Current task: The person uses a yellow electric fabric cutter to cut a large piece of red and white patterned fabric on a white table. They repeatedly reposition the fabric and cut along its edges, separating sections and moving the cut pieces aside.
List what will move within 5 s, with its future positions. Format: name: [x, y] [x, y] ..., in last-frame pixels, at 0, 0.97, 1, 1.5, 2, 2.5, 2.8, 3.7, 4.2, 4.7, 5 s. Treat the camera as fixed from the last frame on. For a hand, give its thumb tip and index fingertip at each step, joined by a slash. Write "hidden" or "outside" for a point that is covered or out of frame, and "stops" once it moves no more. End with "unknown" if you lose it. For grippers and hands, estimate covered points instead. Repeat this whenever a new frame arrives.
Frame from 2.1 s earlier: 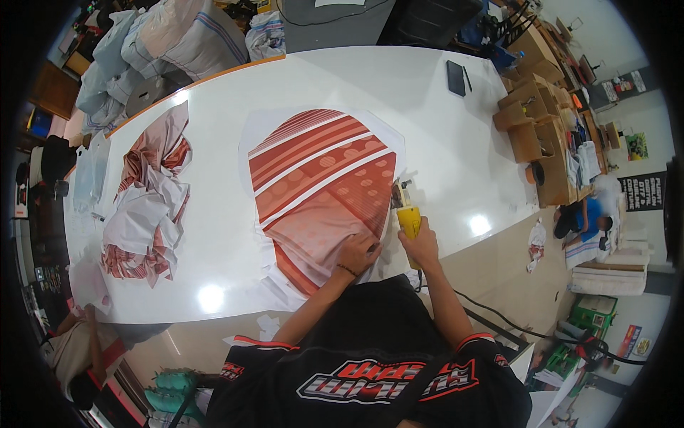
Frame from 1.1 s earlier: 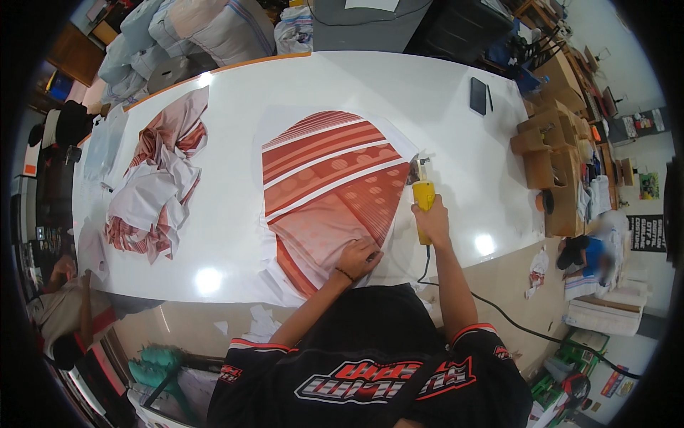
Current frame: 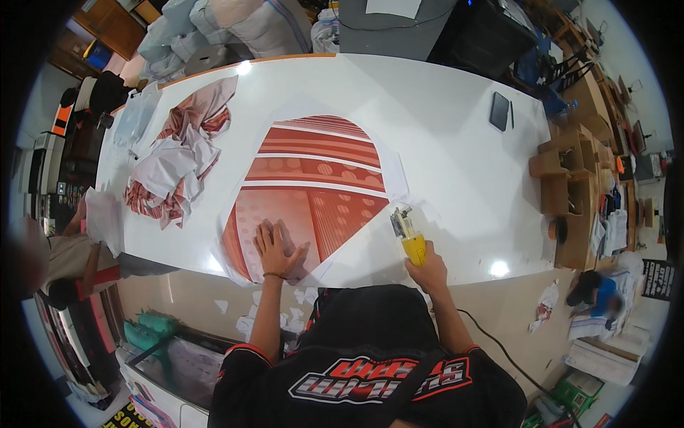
yellow electric fabric cutter: [411, 242] [406, 213] [406, 212] [404, 198] [403, 180] [399, 154] [391, 138] [352, 108] [328, 106] [308, 108] [290, 111]
right hand: [408, 260]/[424, 247] [402, 232]/[419, 220] [402, 231]/[418, 219] [400, 218]/[417, 206] [400, 199]/[417, 186] [401, 173]/[413, 157] [398, 155]/[405, 134] [369, 117]/[361, 99] [343, 113]/[336, 96] [322, 115]/[316, 98] [302, 119]/[302, 102]

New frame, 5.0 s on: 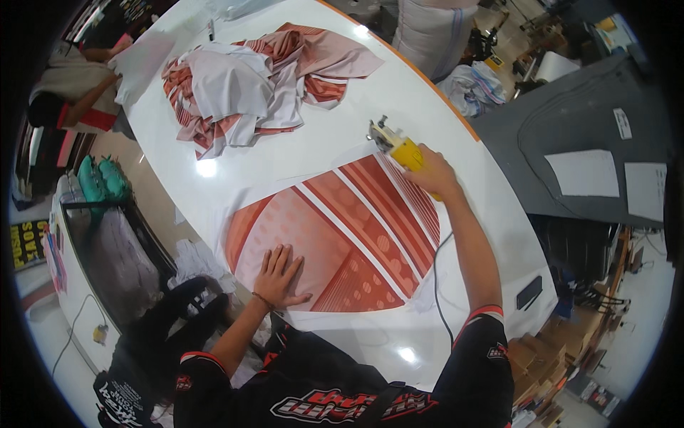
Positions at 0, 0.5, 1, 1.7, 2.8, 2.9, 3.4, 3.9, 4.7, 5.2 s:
yellow electric fabric cutter: [402, 151] [445, 203] [416, 370] [423, 380] [426, 371] [427, 369] [407, 371] [375, 378] stops
red and white patterned fabric panel: [337, 238] [339, 234] [333, 231] [440, 310] [437, 276] [430, 275] [413, 276] [395, 276] [386, 267] [391, 273]
left hand: [308, 295]/[300, 258] [290, 277]/[285, 244] [392, 199]/[371, 162] [426, 310]/[437, 294] [386, 324]/[408, 290] [365, 320]/[391, 284] unknown
right hand: [406, 173]/[418, 153] [437, 218]/[439, 208] [406, 377]/[411, 371] [412, 385]/[416, 379] [415, 376]/[420, 370] [416, 373]/[421, 368] [395, 375]/[401, 372] [361, 385]/[372, 386] [365, 381]/[379, 382] [364, 382]/[378, 383]

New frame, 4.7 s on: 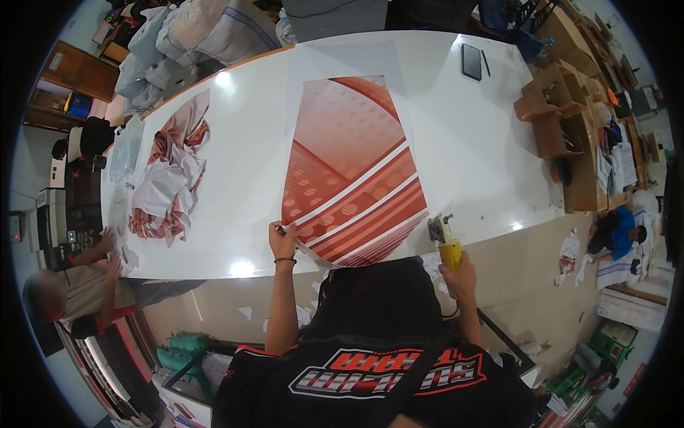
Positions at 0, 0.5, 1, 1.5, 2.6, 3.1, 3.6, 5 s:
yellow electric fabric cutter: [448, 248] [449, 250] [447, 249] [446, 242] [440, 197] [433, 167] [424, 134] [417, 91]
left hand: [295, 223]/[286, 220] [287, 227]/[280, 222] [348, 230]/[330, 208] [349, 230]/[329, 206] [349, 230]/[329, 208] [351, 232]/[331, 210] [351, 234]/[331, 212] [360, 234]/[324, 209]
right hand: [442, 267]/[458, 257] [442, 268]/[457, 259] [440, 266]/[458, 259] [440, 261]/[458, 252] [437, 217]/[453, 208] [431, 183]/[447, 174] [422, 149]/[438, 140] [413, 105]/[427, 97]

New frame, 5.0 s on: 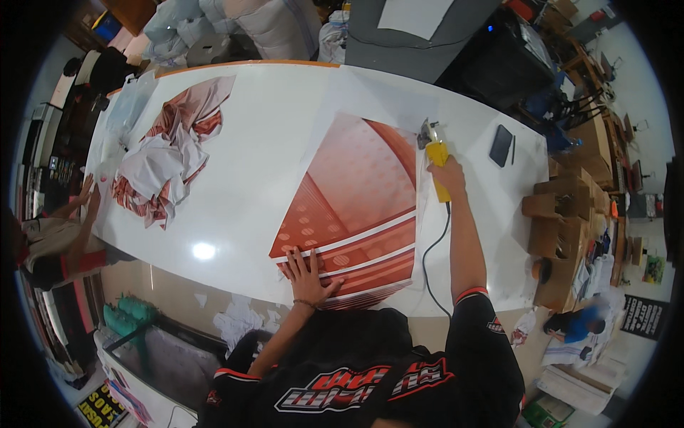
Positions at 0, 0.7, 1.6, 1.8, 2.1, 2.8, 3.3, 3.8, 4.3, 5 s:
yellow electric fabric cutter: [437, 155] [417, 196] [469, 274] [455, 295] [422, 300] [433, 315] [424, 293] [427, 284] [431, 262] [439, 220]
red and white patterned fabric panel: [353, 211] [277, 218] [352, 210] [341, 211] [327, 210] stops
left hand: [340, 281]/[312, 248] [241, 228]/[210, 212] [310, 223]/[289, 196] [288, 227]/[269, 200] [272, 232]/[249, 210] [263, 251]/[242, 232] unknown
right hand: [429, 169]/[445, 163] [413, 212]/[419, 199] [458, 284]/[468, 279] [443, 305]/[454, 299] [412, 317]/[426, 313] [423, 332]/[437, 325] [414, 309]/[431, 306] [416, 301]/[434, 297] [422, 279]/[439, 273] [430, 236]/[447, 230]

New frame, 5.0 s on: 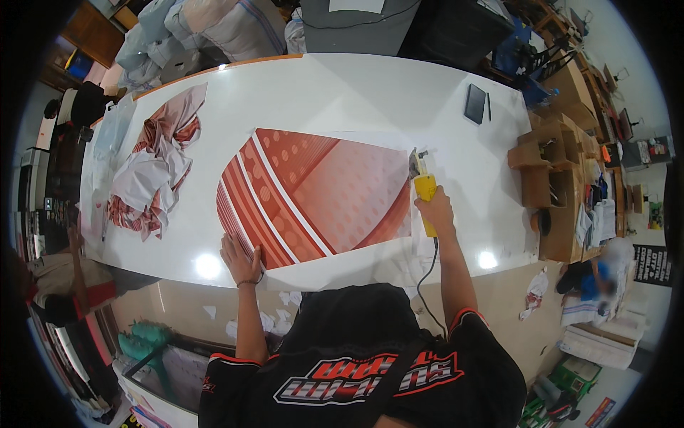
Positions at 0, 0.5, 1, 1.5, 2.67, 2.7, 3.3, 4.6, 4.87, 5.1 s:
yellow electric fabric cutter: [424, 185] [421, 136] [448, 228] [445, 270] [425, 272] [425, 275] [415, 262] [408, 242] [405, 228] [403, 214]
red and white patterned fabric panel: [313, 196] [311, 197] [273, 205] [289, 200] [313, 178] [314, 179] [311, 180] [309, 179] stops
left hand: [257, 247]/[233, 233] [259, 237]/[234, 227] [227, 197]/[202, 185] [366, 201]/[343, 172] [312, 225]/[289, 201] [313, 235]/[289, 211] [311, 262]/[289, 237] stops
right hand: [418, 202]/[434, 194] [413, 148]/[426, 145] [445, 238]/[446, 231] [437, 284]/[444, 275] [422, 291]/[435, 280] [421, 292]/[435, 280] [416, 281]/[429, 268] [408, 261]/[422, 248] [406, 248]/[419, 235] [403, 234]/[417, 220]

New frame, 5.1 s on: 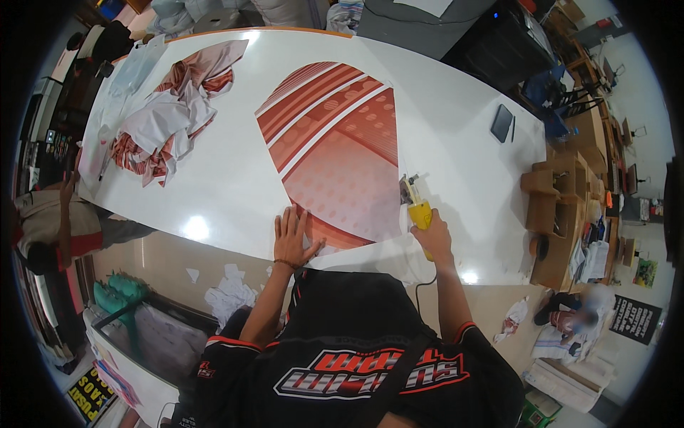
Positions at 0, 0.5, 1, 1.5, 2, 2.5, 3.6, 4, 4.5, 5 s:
yellow electric fabric cutter: [418, 210] [419, 182] [416, 151] [440, 165] [464, 213] [472, 214] [475, 202] [480, 203] [507, 197] [506, 199]
red and white patterned fabric panel: [332, 153] [333, 153] [333, 154] [332, 154] [323, 149] [160, 128] hidden hidden hidden hidden
left hand: [321, 241]/[303, 211] [322, 243]/[303, 212] [323, 243]/[303, 213] [319, 225]/[300, 198] [298, 168]/[292, 161] [130, 107]/[125, 113] [310, 189]/[287, 169] [389, 222]/[396, 197] [305, 252]/[304, 251] [281, 257]/[270, 253]
right hand: [415, 229]/[430, 219] [413, 200]/[429, 190] [412, 166]/[428, 158] [433, 173]/[437, 172] [462, 215]/[460, 218] [472, 217]/[472, 221] [469, 210]/[479, 213] [474, 214]/[485, 214] [499, 205]/[508, 208] [498, 247]/[497, 266]

